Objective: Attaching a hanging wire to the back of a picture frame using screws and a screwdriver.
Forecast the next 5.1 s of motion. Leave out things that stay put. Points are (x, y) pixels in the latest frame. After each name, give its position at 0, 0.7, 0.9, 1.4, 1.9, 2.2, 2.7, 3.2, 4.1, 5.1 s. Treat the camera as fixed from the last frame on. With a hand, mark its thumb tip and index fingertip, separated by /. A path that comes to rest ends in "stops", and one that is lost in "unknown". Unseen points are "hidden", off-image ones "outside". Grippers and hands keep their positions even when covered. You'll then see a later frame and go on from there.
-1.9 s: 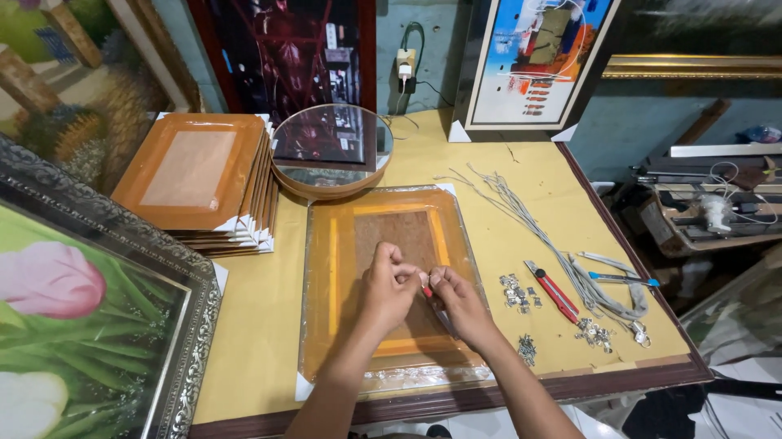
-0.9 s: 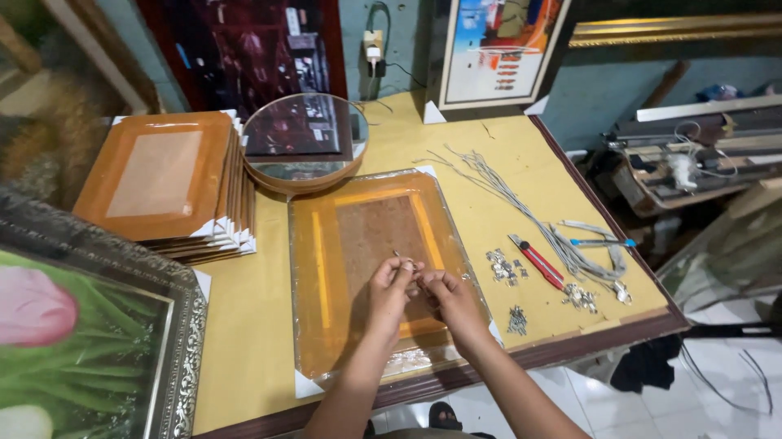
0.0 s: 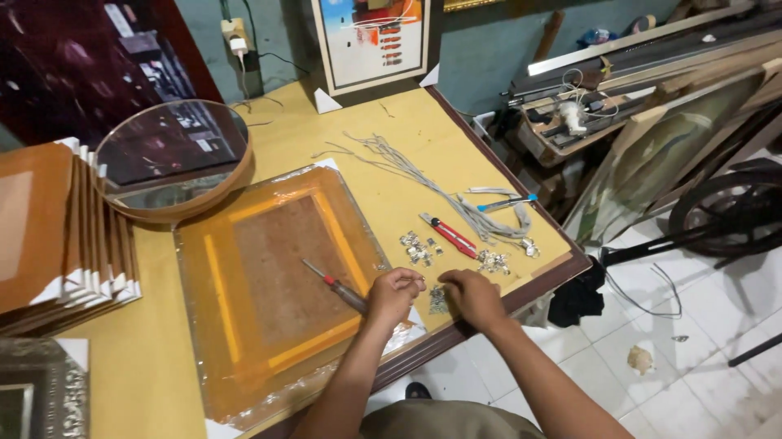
small metal ring hanger: hidden hidden hidden hidden hidden (427, 247) (432, 231) (426, 231) (394, 237) (388, 239)
small screw: hidden hidden hidden hidden hidden (427, 246) (430, 229) (423, 229) (394, 235) (388, 236)
left hand: (419, 285)/(421, 277) (428, 289)/(429, 281) (428, 286)/(427, 277) (421, 277)/(419, 273) (419, 273)/(416, 269) (427, 258)/(424, 251) (432, 232)/(429, 233) (427, 236)/(427, 232) (393, 244)/(396, 244) (383, 245)/(385, 246)
right hand: (446, 284)/(438, 278) (442, 286)/(437, 286) (439, 287)/(441, 285) (450, 268)/(442, 267) (435, 267)/(430, 267) (430, 252)/(424, 246) (435, 232)/(430, 226) (427, 235)/(423, 226) (401, 235)/(393, 241) (394, 243)/(387, 240)

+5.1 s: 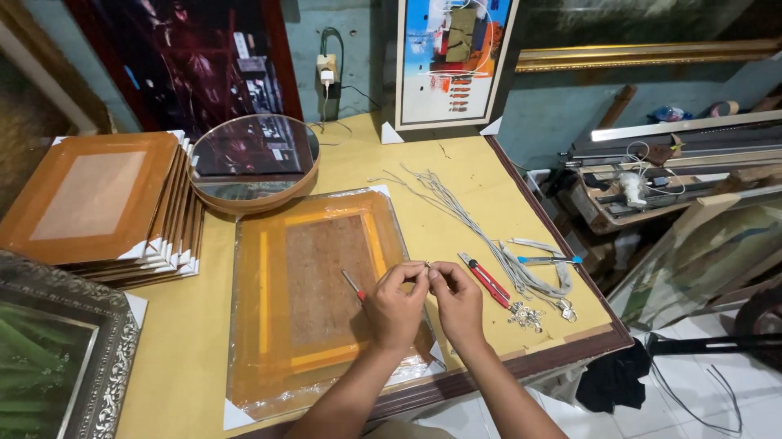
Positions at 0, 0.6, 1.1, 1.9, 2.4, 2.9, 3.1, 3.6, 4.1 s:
small metal ring hanger: (428, 266) (422, 270) (406, 268) (401, 267) (403, 266) (404, 273) (400, 273) (397, 268) (400, 263)
small screw: (428, 263) hidden hidden (401, 265) (403, 264) (405, 270) (401, 270) (398, 267) (401, 262)
left hand: (421, 271)/(423, 272) (417, 275)/(418, 274) (402, 274)/(402, 275) (397, 270)/(396, 270) (398, 272)/(398, 268) (398, 278)/(399, 274) (394, 278)/(395, 276) (392, 273)/(394, 273) (392, 270)/(395, 265)
right hand: (432, 272)/(426, 268) (428, 265)/(424, 284) (412, 267)/(411, 280) (408, 267)/(406, 272) (405, 265)/(404, 275) (406, 273)/(406, 275) (404, 272)/(403, 279) (398, 269)/(395, 274) (403, 263)/(402, 267)

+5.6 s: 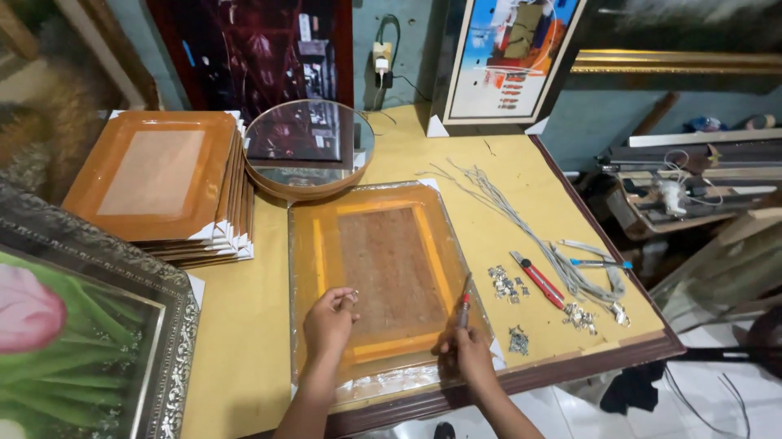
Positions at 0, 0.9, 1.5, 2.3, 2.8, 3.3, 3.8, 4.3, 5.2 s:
screwdriver with dark handle and red collar: (463, 312) (329, 338) (317, 313) (307, 314) (294, 305) (289, 293) (289, 291) (281, 307) (285, 293)
small metal ring hanger: (354, 294) (265, 328) (289, 311) (287, 312) (289, 309) (289, 314) (289, 312) (282, 320) (289, 315)
left hand: (347, 296)/(355, 295) (263, 329)/(267, 324) (288, 319)/(290, 309) (283, 324)/(287, 312) (284, 317)/(288, 308) (284, 318)/(286, 309) (288, 315)/(290, 304) (285, 320)/(280, 309) (286, 324)/(288, 314)
right hand: (459, 332)/(452, 338) (354, 352)/(348, 346) (335, 314)/(338, 303) (322, 312)/(324, 301) (310, 297)/(302, 293) (293, 286)/(288, 284) (287, 287)/(291, 287) (270, 294)/(291, 293) (283, 300)/(272, 300)

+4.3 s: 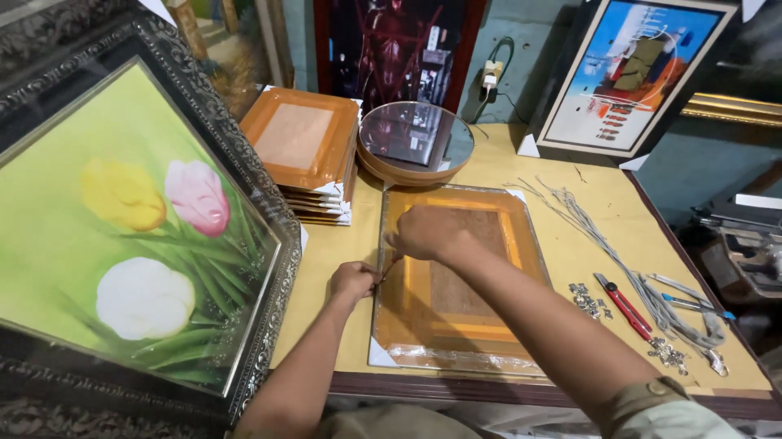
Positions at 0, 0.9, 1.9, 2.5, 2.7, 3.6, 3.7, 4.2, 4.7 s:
screwdriver with dark handle and red collar: (395, 257) (407, 242) (412, 250) (405, 251) (416, 250) (413, 246) (410, 250) (419, 250) (422, 249)
right hand: (392, 242)/(406, 248) (407, 246)/(396, 245) (416, 234)/(405, 224) (403, 246)/(407, 241) (426, 243)/(426, 235) (417, 241)/(414, 243) (411, 242)/(413, 246) (423, 243)/(418, 250) (429, 240)/(421, 250)

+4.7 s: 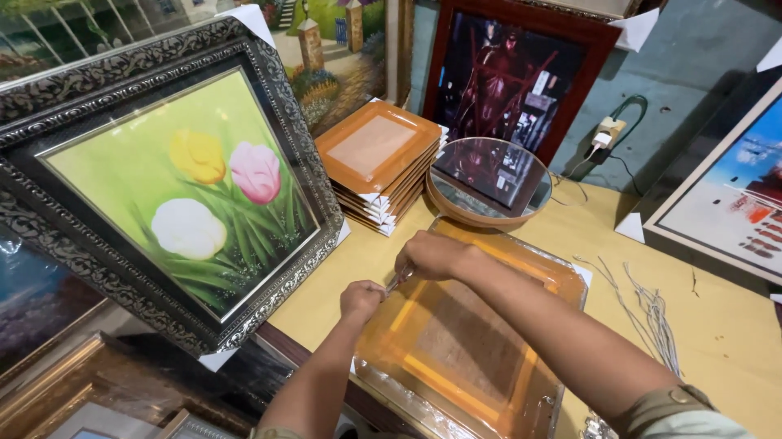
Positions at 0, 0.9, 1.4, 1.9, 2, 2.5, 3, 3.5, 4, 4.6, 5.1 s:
screwdriver with dark handle and red collar: (400, 277) (390, 275) (380, 269) (370, 265) (371, 263) (386, 270) (379, 270) (382, 275) (388, 277) (435, 247) (438, 284)
left hand: (383, 298)/(387, 292) (380, 295)/(386, 291) (382, 300)/(384, 295) (378, 306)/(378, 289) (380, 307)/(381, 289) (386, 306)/(386, 292) (386, 309)/(388, 295) (385, 306)/(388, 296) (389, 294)/(394, 288) (377, 280)/(381, 274) (385, 275)/(392, 274)
right hand: (409, 271)/(399, 277) (388, 260)/(406, 276) (385, 268)/(379, 265) (375, 265)/(370, 255) (377, 263)/(372, 253) (387, 266)/(394, 264) (380, 269)/(385, 267) (381, 271)/(403, 258) (396, 281)/(391, 284) (441, 249)/(446, 242) (439, 289)/(432, 288)

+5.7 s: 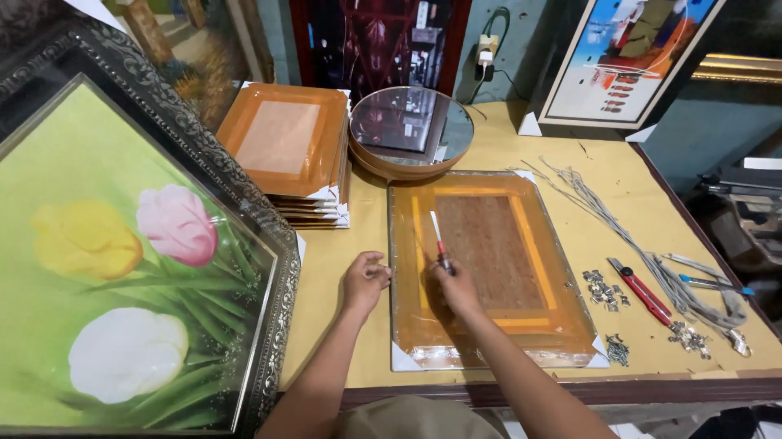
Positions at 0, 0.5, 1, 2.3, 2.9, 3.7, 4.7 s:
screwdriver with dark handle and red collar: (442, 251) (433, 257) (440, 254) (418, 257) (415, 259) (421, 255) (427, 251)
small metal ring hanger: hidden hidden (394, 263) (396, 279) (396, 281) (398, 285) (401, 286)
small screw: hidden hidden (397, 261) (399, 278) (398, 281) (401, 284) (408, 284)
left hand: (388, 271)/(381, 256) (393, 278)/(390, 260) (391, 279)/(396, 268) (395, 279)/(395, 275) (391, 283)/(394, 277) (399, 297)/(396, 286) (408, 305)/(398, 286)
right hand: (429, 269)/(433, 271) (440, 290)/(434, 270) (452, 265)/(447, 246) (429, 261)/(416, 256) (409, 257)/(438, 257) (418, 239)/(436, 233) (436, 246)/(427, 250)

